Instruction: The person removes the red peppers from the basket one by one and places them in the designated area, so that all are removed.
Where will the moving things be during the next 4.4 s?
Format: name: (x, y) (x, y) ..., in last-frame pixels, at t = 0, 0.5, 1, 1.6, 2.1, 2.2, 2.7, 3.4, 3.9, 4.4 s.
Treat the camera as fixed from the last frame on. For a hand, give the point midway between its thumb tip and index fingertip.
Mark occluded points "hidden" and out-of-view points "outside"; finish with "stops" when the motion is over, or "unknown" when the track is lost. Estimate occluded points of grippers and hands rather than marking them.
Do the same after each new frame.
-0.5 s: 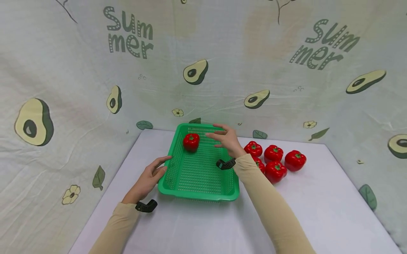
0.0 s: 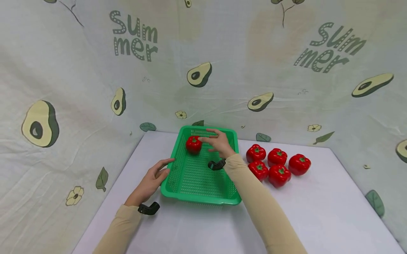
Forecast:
red bell pepper: (194, 145) (194, 145) (194, 145) (194, 144) (194, 144) (194, 144) (196, 143) (198, 139) (204, 136) (218, 133)
right hand: (204, 134) (199, 136) (195, 138) (193, 139) (192, 140) (192, 140) (194, 138) (196, 134) (203, 130) (219, 127)

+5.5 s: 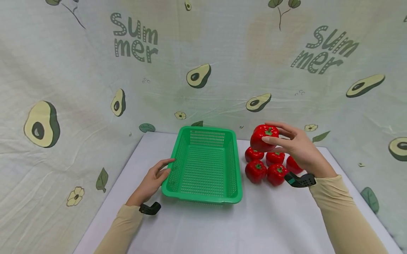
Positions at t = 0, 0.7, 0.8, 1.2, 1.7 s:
red bell pepper: (264, 138) (300, 154) (303, 158) (310, 169) (310, 180)
right hand: (269, 131) (306, 147) (309, 150) (317, 163) (320, 174)

